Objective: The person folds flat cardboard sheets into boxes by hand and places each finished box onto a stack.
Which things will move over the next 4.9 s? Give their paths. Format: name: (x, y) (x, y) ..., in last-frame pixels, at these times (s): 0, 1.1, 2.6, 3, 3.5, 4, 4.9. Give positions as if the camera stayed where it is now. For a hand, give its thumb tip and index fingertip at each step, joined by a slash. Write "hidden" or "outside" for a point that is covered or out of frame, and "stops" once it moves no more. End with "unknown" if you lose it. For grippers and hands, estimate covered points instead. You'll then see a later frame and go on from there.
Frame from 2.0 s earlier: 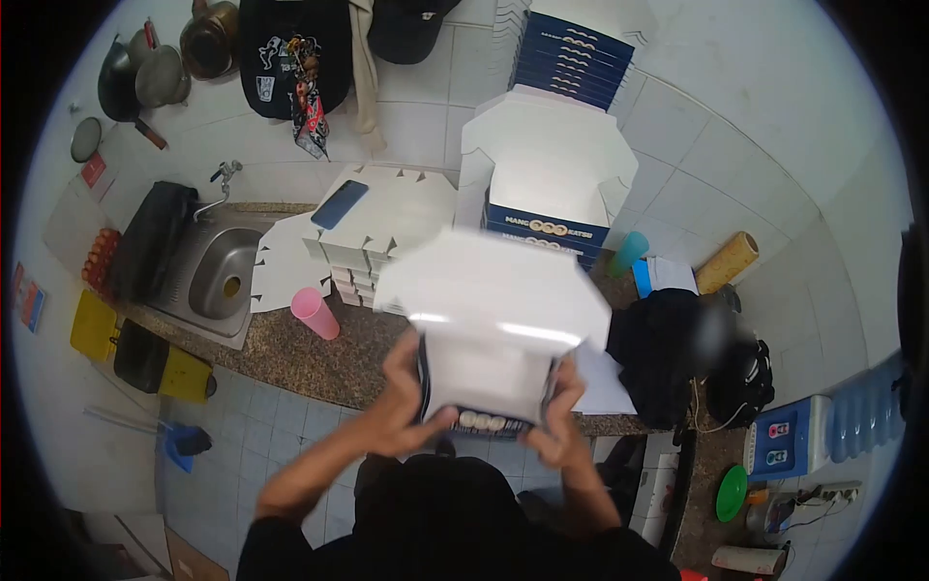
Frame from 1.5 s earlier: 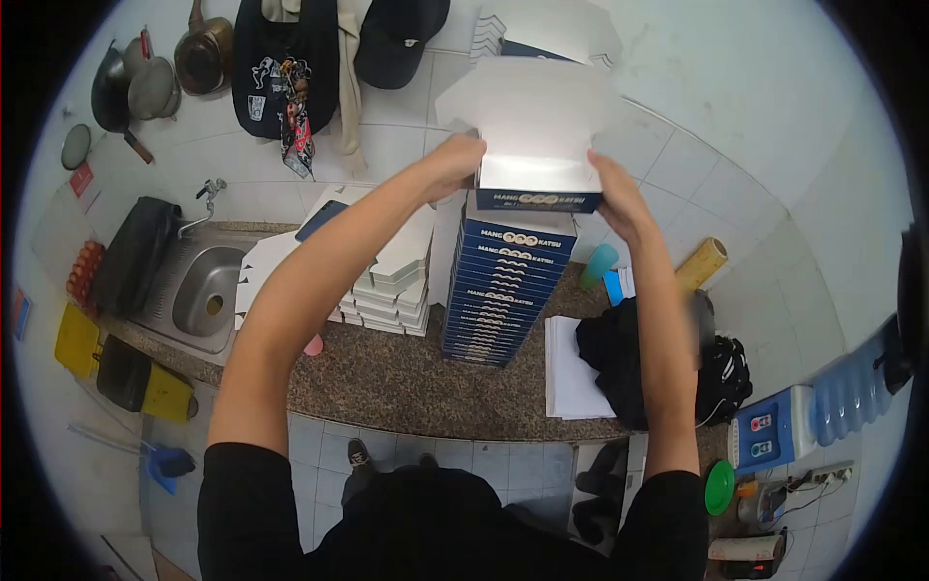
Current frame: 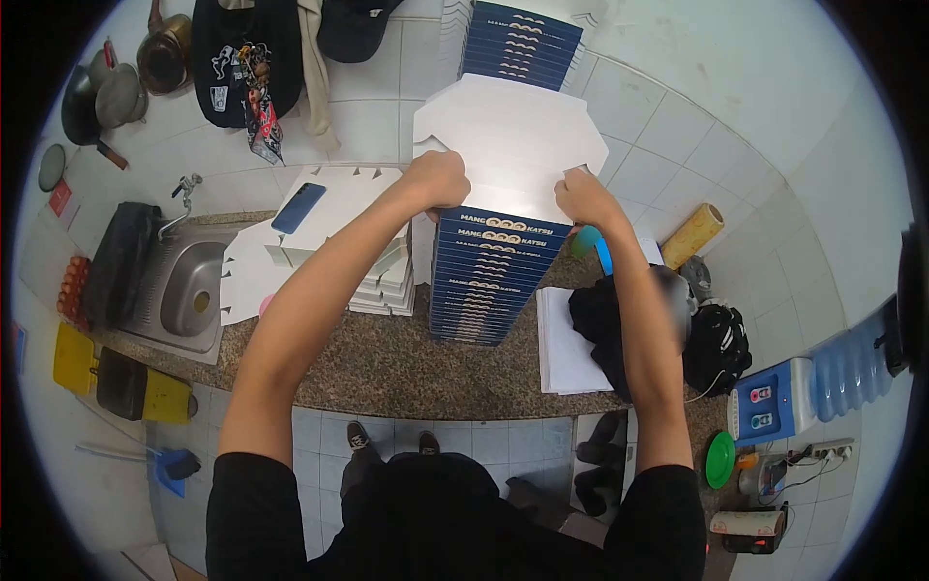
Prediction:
blue and white cardboard box: (508, 171) (507, 150) stops
blue and white cardboard box: (253, 269) (253, 269) (287, 271) (263, 270) (215, 238) (197, 427) (387, 444)
tall stack of folded blue boxes: (486, 283) (493, 256) stops
left hand: (455, 181)/(439, 191) (453, 306)/(426, 292) (208, 453)/(216, 456) (223, 478)/(231, 482) (182, 449)/(181, 450) (199, 448)/(199, 444) (367, 437)/(371, 426)
right hand: (559, 183)/(566, 196) (472, 314)/(510, 299) (257, 285)/(261, 285) (217, 293)/(232, 290) (192, 280)/(197, 263) (207, 431)/(212, 422) (393, 442)/(392, 434)

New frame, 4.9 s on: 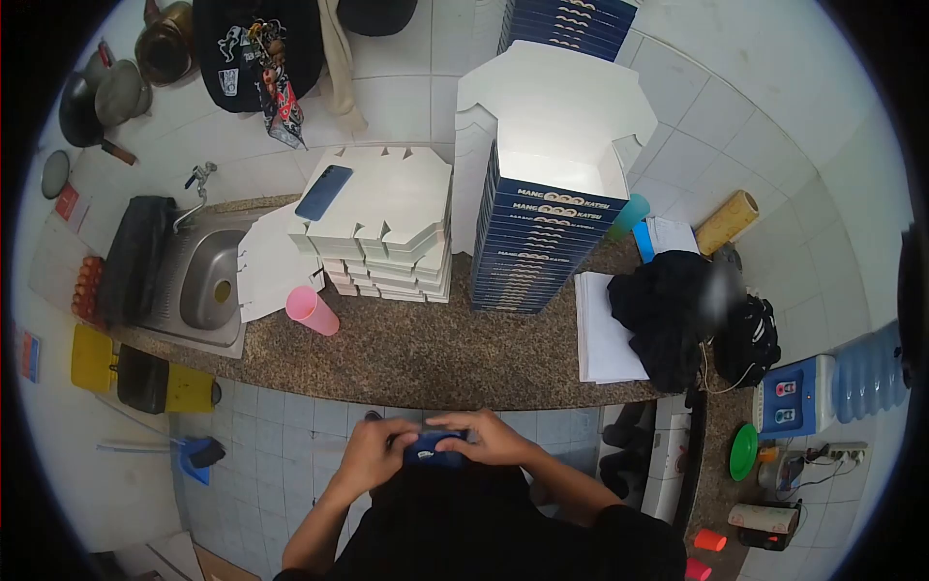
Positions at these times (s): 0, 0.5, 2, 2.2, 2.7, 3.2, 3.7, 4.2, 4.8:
blue and white cardboard box: (433, 447) (433, 420) (411, 398) (412, 401) (436, 457) (433, 440) (430, 446) (441, 450) (447, 365)
left hand: (411, 441)/(415, 429) (416, 410)/(412, 391) (353, 434)/(386, 413) (357, 433)/(389, 415) (420, 495)/(415, 484) (419, 464)/(422, 453) (391, 458)/(394, 461) (430, 461)/(421, 456) (450, 444)/(381, 395)
right hand: (441, 447)/(438, 437) (462, 419)/(462, 413) (475, 387)/(454, 376) (465, 378)/(441, 369) (468, 458)/(467, 472) (443, 452)/(444, 436) (446, 442)/(460, 442) (448, 464)/(461, 451) (479, 437)/(505, 386)

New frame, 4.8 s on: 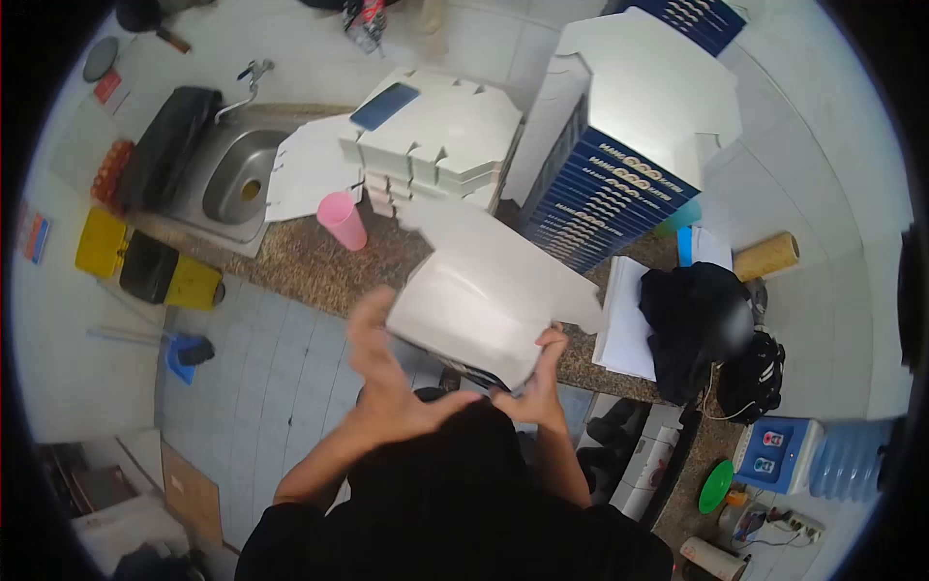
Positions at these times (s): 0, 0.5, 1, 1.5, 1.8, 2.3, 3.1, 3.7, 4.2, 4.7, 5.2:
blue and white cardboard box: (482, 302) (681, 134) (672, 93) (661, 95) (656, 96) stops
blue and white cardboard box: (308, 170) (308, 170) (308, 170) (308, 170) (308, 170) (308, 170) (322, 165) (200, 318) (321, 338) (414, 361) (436, 318)
left hand: (468, 386)/(412, 311) (626, 135)/(583, 68) (631, 56)/(622, 71) (630, 72)/(614, 70) (609, 78)/(585, 72) (556, 60)/(497, 82) (268, 468)/(272, 472) (219, 350)/(219, 337) (315, 340)/(321, 337) (399, 348)/(407, 343) (395, 315)/(383, 297)
right hand: (493, 387)/(535, 339) (786, 194)/(755, 147) (723, 117)/(702, 128) (703, 122)/(694, 129) (695, 130)/(698, 141) (646, 129)/(654, 157) (280, 183)/(298, 182) (215, 328)/(219, 314) (328, 336)/(335, 323) (431, 353)/(431, 344) (477, 328)/(479, 318)

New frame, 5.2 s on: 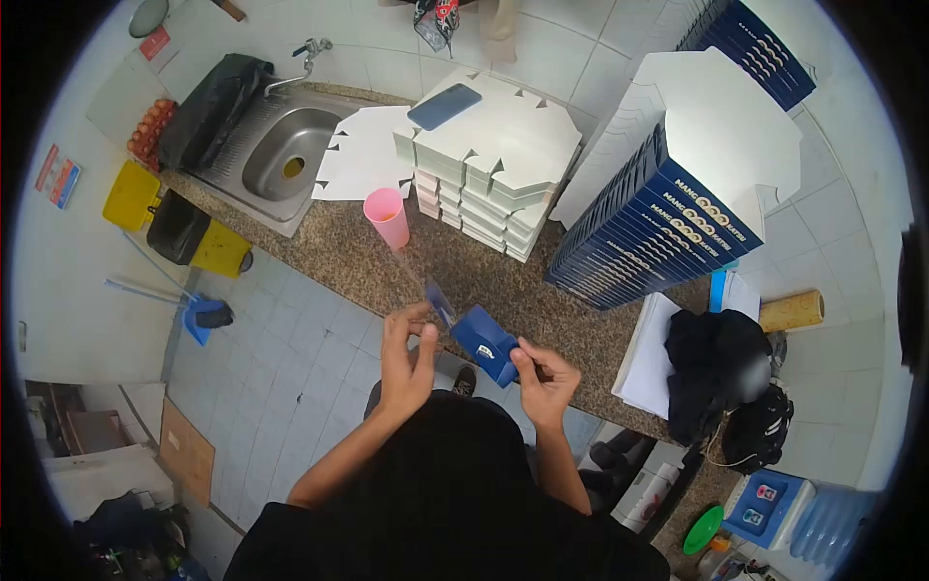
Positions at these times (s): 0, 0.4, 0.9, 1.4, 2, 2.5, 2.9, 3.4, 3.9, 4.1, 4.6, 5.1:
blue and white cardboard box: (476, 337) (486, 335) (494, 332) (471, 304) (481, 323) (460, 406) (478, 395) (477, 391) (491, 407) (504, 363) (565, 346) (782, 144)
left hand: (436, 329)/(426, 309) (455, 306)/(458, 286) (488, 324)/(487, 309) (462, 378)/(434, 321) (407, 329)/(414, 318) (457, 394)/(460, 392) (458, 402)/(465, 388) (431, 394)/(434, 384) (476, 428)/(469, 418) (492, 411)/(482, 392) (513, 401)/(487, 295) (758, 93)/(746, 110)
right hand: (515, 354)/(519, 343) (518, 348)/(521, 337) (525, 341)/(526, 334) (456, 352)/(450, 330) (538, 308)/(528, 300) (487, 403)/(488, 403) (491, 404)/(490, 395) (490, 393)/(504, 398) (492, 423)/(505, 416) (509, 409)/(523, 377) (566, 438)/(610, 379) (838, 192)/(812, 170)

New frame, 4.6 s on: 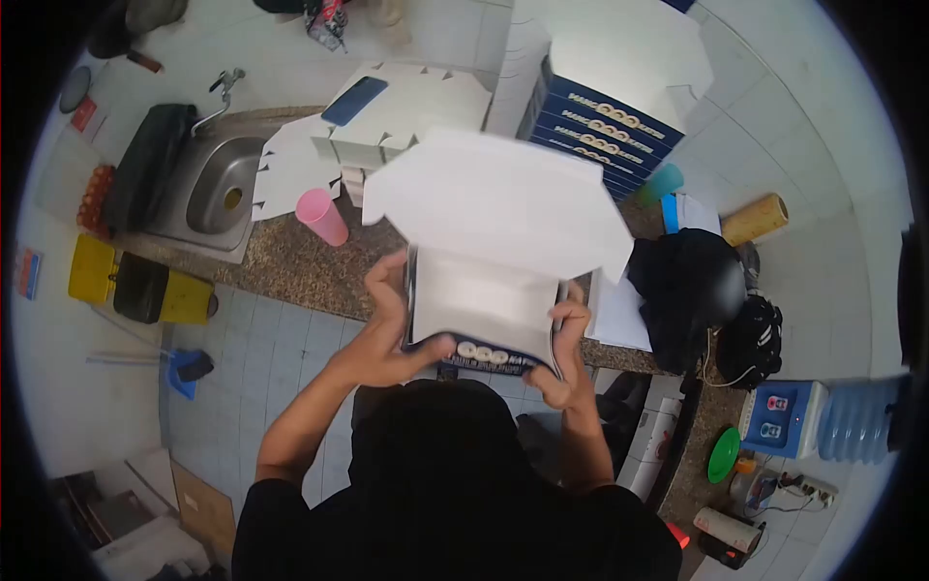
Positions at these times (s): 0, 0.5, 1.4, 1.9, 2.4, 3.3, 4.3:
blue and white cardboard box: (488, 276) (665, 29) (627, 44) (628, 45) (623, 59) (632, 39) (632, 39)
blue and white cardboard box: (298, 167) (298, 167) (298, 167) (298, 167) (298, 167) (298, 167) (254, 267)
thin pile of flat white cardboard sheets: (298, 170) (298, 170) (298, 170) (298, 170) (298, 170) (298, 170) (229, 262)
left hand: (454, 347)/(401, 247) outside/(619, 8) (578, 17)/(565, 20) (586, 36)/(577, 36) (563, 57)/(547, 62) (331, 342)/(332, 341) (210, 281)/(214, 285)
right hand: (525, 377)/(554, 305) (745, 58)/(714, 50) (676, 72)/(663, 74) (672, 83)/(676, 96) (670, 94)/(674, 110) (265, 328)/(277, 326) (215, 288)/(217, 283)

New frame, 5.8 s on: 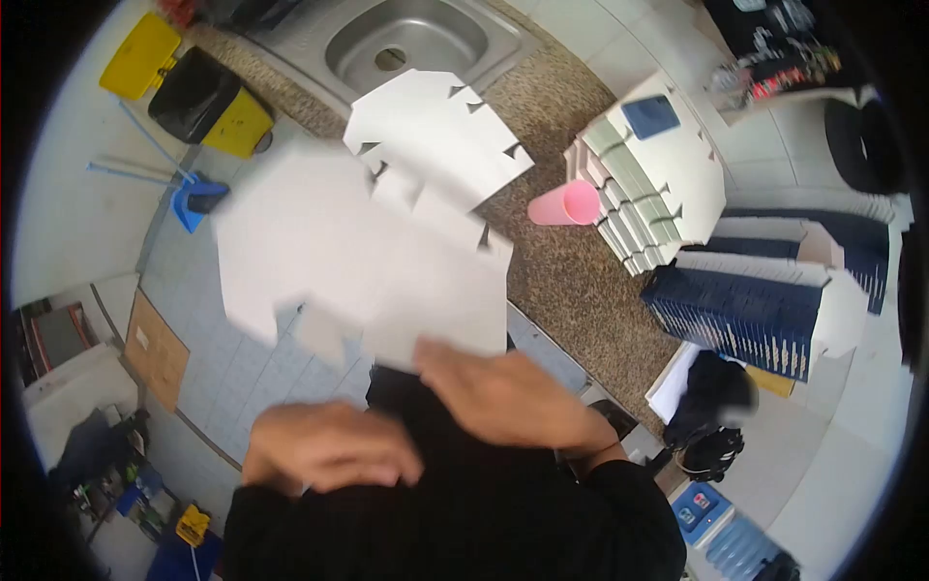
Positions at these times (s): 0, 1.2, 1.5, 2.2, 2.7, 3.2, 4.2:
blue and white cardboard box: (370, 261) (640, 430) (606, 441) (267, 506) (212, 557) (173, 554) (193, 571)
left hand: (393, 497)/(413, 474) (614, 413)/(619, 403) (596, 425)/(601, 411) (295, 533)/(282, 526) (219, 537)/(215, 535) (201, 547)/(200, 534) (204, 570)/(198, 561)
right hand: (445, 383)/(432, 362) (637, 417)/(642, 411) (597, 427)/(596, 413) (304, 490)/(302, 481) (214, 533)/(213, 528) (165, 537)/(164, 533) (187, 559)/(188, 560)

